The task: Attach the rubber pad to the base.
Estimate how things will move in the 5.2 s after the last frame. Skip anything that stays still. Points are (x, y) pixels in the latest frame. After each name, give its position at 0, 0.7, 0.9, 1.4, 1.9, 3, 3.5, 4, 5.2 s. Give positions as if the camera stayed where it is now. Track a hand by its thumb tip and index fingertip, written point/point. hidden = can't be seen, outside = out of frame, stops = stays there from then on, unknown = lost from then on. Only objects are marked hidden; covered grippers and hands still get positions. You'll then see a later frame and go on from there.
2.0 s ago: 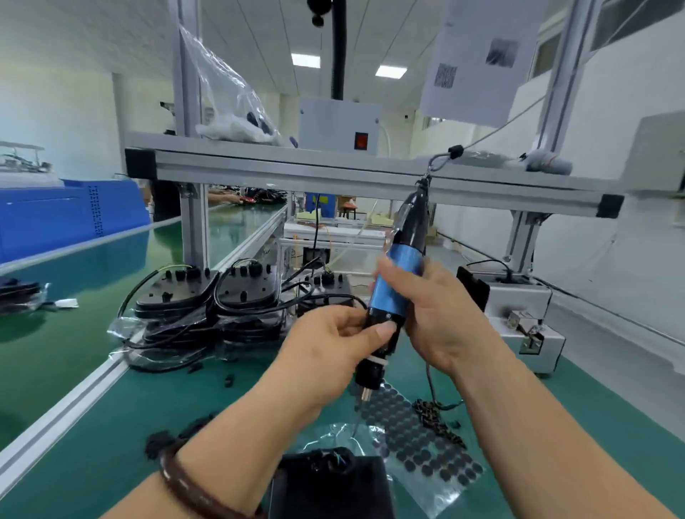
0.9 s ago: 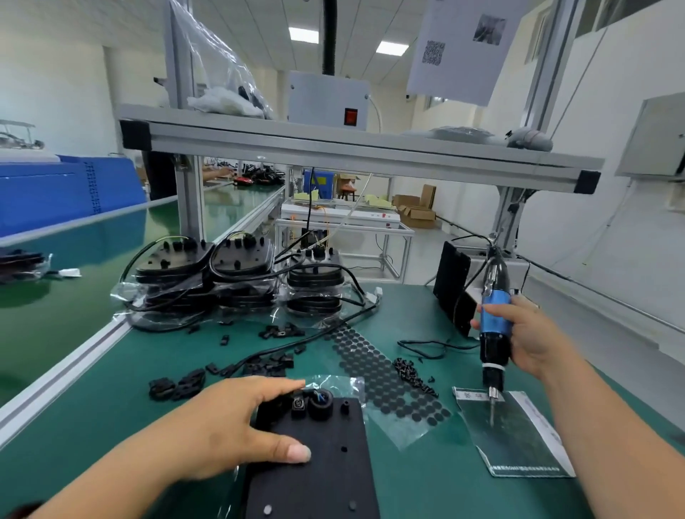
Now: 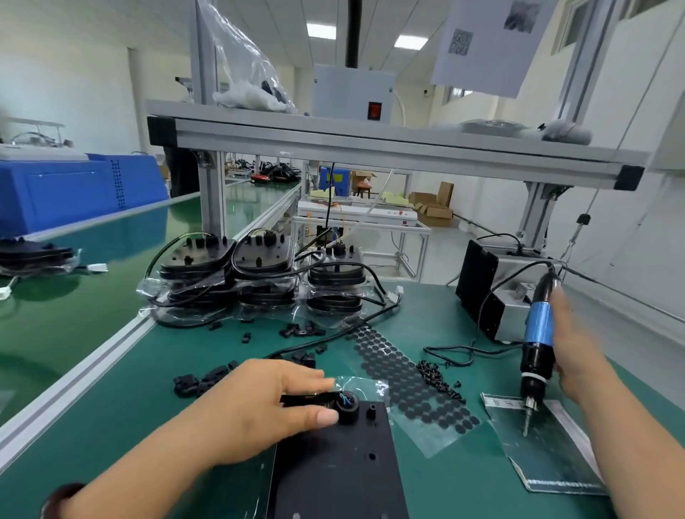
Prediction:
black oval base with cable: (337, 471) (341, 431) stops
clear sheet of black rubber pads: (409, 385) (365, 352) (365, 349) (367, 350) (374, 345) (397, 363) (400, 375) (402, 380) (389, 373)
left hand: (339, 414)/(346, 376) (335, 340)/(323, 348) (337, 341)/(323, 349) (339, 336)/(322, 341) (350, 347)/(335, 351) (362, 348)/(368, 349) (359, 352)/(365, 341) (362, 350)/(361, 333) (336, 326)/(329, 296)
right hand: (556, 283)/(533, 308) (380, 354)/(363, 333) (381, 357)/(365, 332) (381, 353)/(366, 332) (359, 374)/(382, 365) (369, 357)/(379, 329) (376, 342)/(370, 344) (375, 338)/(369, 351) (380, 331)/(382, 348)

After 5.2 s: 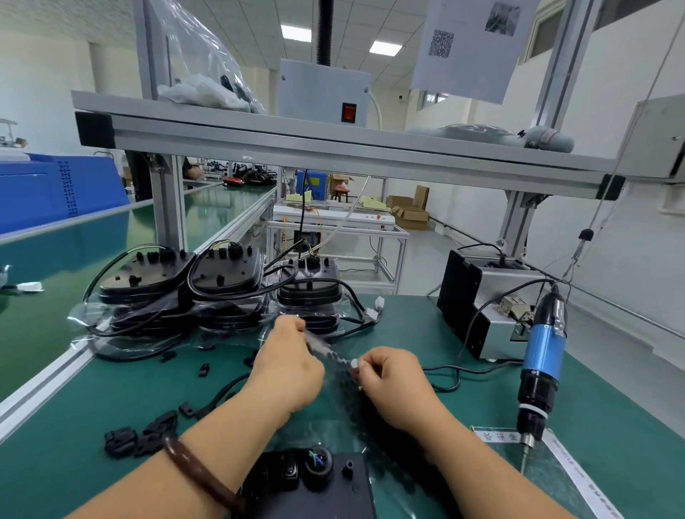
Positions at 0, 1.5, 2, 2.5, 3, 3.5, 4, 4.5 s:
clear sheet of black rubber pads: (369, 417) (358, 447) stops
small round black rubber pad: (354, 364) (339, 343) (343, 348) (346, 353) (341, 451) outside outside outside
left hand: (308, 356)/(300, 320) (319, 359)/(331, 330) (322, 368)/(337, 331) (298, 369)/(314, 330) (313, 439)/(327, 403) outside/(320, 490) outside outside
right hand: (359, 359)/(361, 378) (345, 345)/(333, 351) (348, 345)/(343, 355) (342, 353)/(346, 363) (344, 448)/(346, 457) (348, 513)/outside (351, 515)/outside (351, 516)/outside

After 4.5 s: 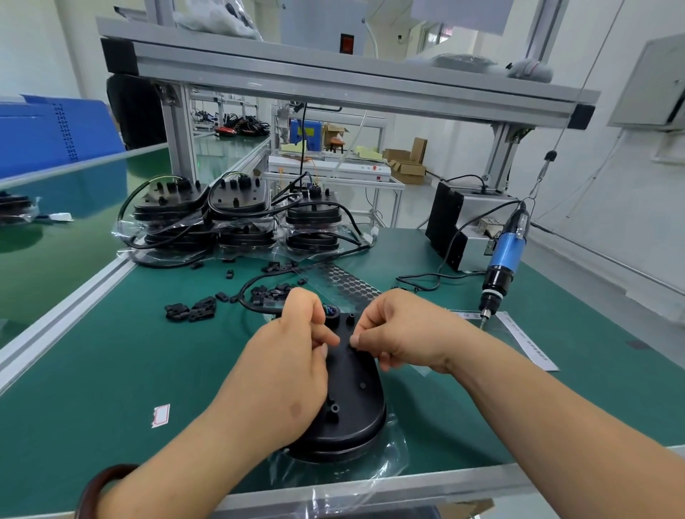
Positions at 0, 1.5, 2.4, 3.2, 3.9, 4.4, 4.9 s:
black oval base with cable: (340, 387) (340, 387) (340, 387) (340, 387) (340, 387) (340, 387) (321, 382)
left hand: (316, 343)/(325, 321) (318, 367)/(337, 352) (280, 288)/(300, 269) (260, 199)/(271, 215) (275, 240)/(296, 209) (254, 241)/(280, 237) (259, 312)/(260, 313)
right hand: (353, 340)/(359, 349) (370, 300)/(371, 327) (356, 311)/(356, 335) (355, 312)/(359, 336) (368, 212)/(334, 242) (359, 259)/(354, 248) (350, 307)/(343, 294)

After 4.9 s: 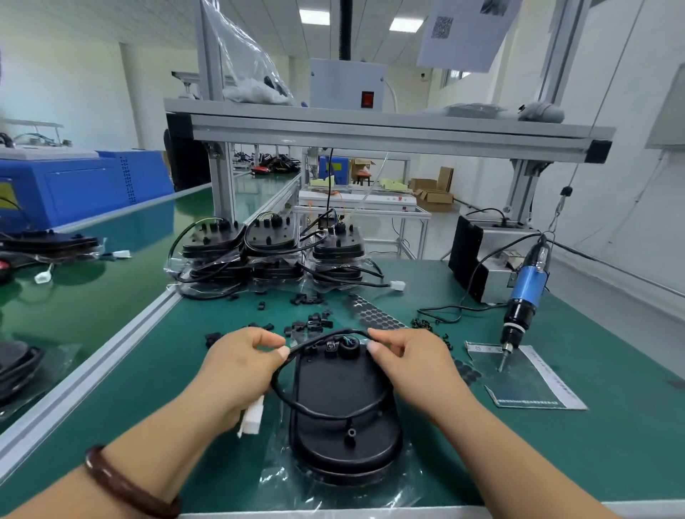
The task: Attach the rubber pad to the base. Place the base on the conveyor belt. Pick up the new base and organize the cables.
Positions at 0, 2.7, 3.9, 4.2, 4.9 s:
black oval base with cable: (345, 412) (50, 313) (87, 312) stops
left hand: (287, 342)/(287, 343) (11, 304)/outside (220, 237)/(211, 226) (249, 242)/(239, 233) (258, 235)/(239, 231)
right hand: (369, 339)/(363, 326) (64, 293)/(47, 292) (245, 203)/(248, 221) (294, 224)/(291, 228) (283, 226)/(287, 227)

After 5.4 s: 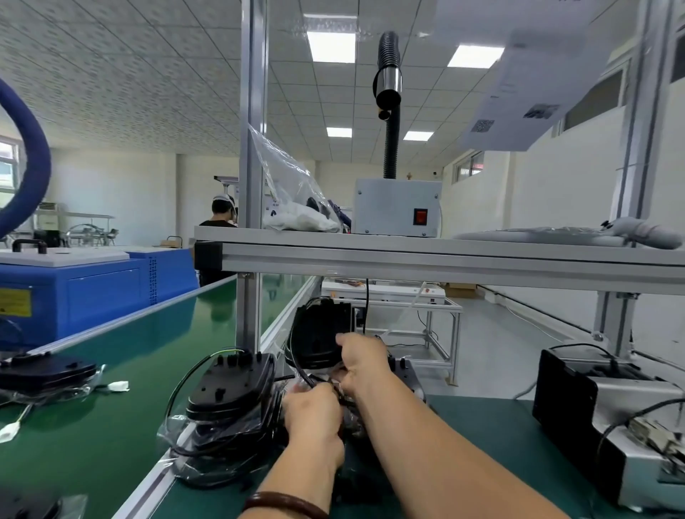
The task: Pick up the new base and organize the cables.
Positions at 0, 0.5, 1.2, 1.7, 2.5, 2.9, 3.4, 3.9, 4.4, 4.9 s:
black oval base with cable: (321, 337) (394, 343) outside outside outside outside outside outside outside outside
left hand: (330, 389)/(318, 382) (284, 336)/(300, 335) (310, 346)/(330, 351) (362, 370)/(380, 378) (429, 378)/(421, 433) (461, 361)/(452, 387) (482, 444)/(504, 449) (366, 423)/(384, 458) (444, 410)/(439, 369) (348, 404)/(363, 418)
right hand: (331, 344)/(331, 338) (423, 347)/(422, 345) outside outside (553, 485)/(554, 517) (469, 427)/(461, 434) (499, 386)/(501, 397) (480, 386)/(484, 393) (425, 388)/(422, 386) (422, 377)/(422, 377)

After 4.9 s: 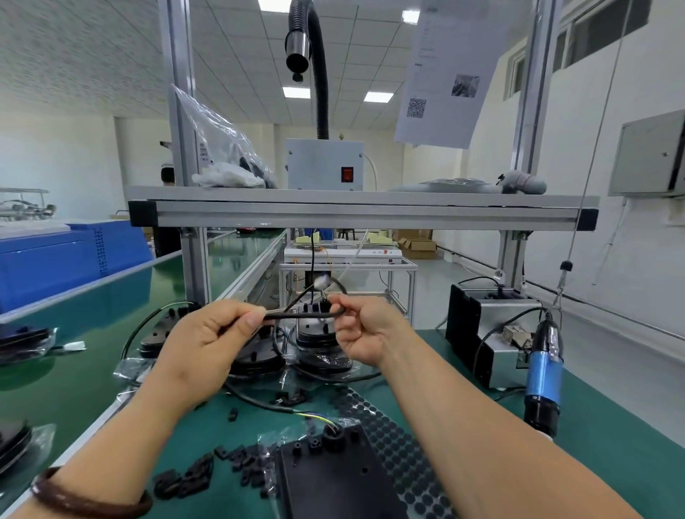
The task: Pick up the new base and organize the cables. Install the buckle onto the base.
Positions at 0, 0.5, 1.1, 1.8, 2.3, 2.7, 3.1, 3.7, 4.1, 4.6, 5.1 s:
black oval base with cable: (337, 478) (333, 472) (333, 466) (335, 471) (335, 489) (341, 497) (345, 507) (352, 510) (356, 504) (350, 496) (347, 501)
left hand: (257, 312)/(269, 322) (331, 306)/(335, 289) (311, 263)/(304, 266) (330, 278)/(317, 283) (324, 418)/(333, 403) (325, 429)/(336, 425) (329, 454)/(343, 426) (330, 461)/(342, 442) (329, 460)/(342, 448) (329, 455)/(343, 442) (307, 404)/(301, 403)
right hand: (334, 302)/(331, 300) (342, 296)/(337, 299) (421, 259)/(413, 263) (454, 277)/(442, 278) (426, 321)/(417, 316) (347, 408)/(337, 406) (337, 427)/(331, 426) (361, 413)/(349, 414) (342, 390)/(341, 380) (311, 409)/(318, 414) (303, 395)/(306, 393)

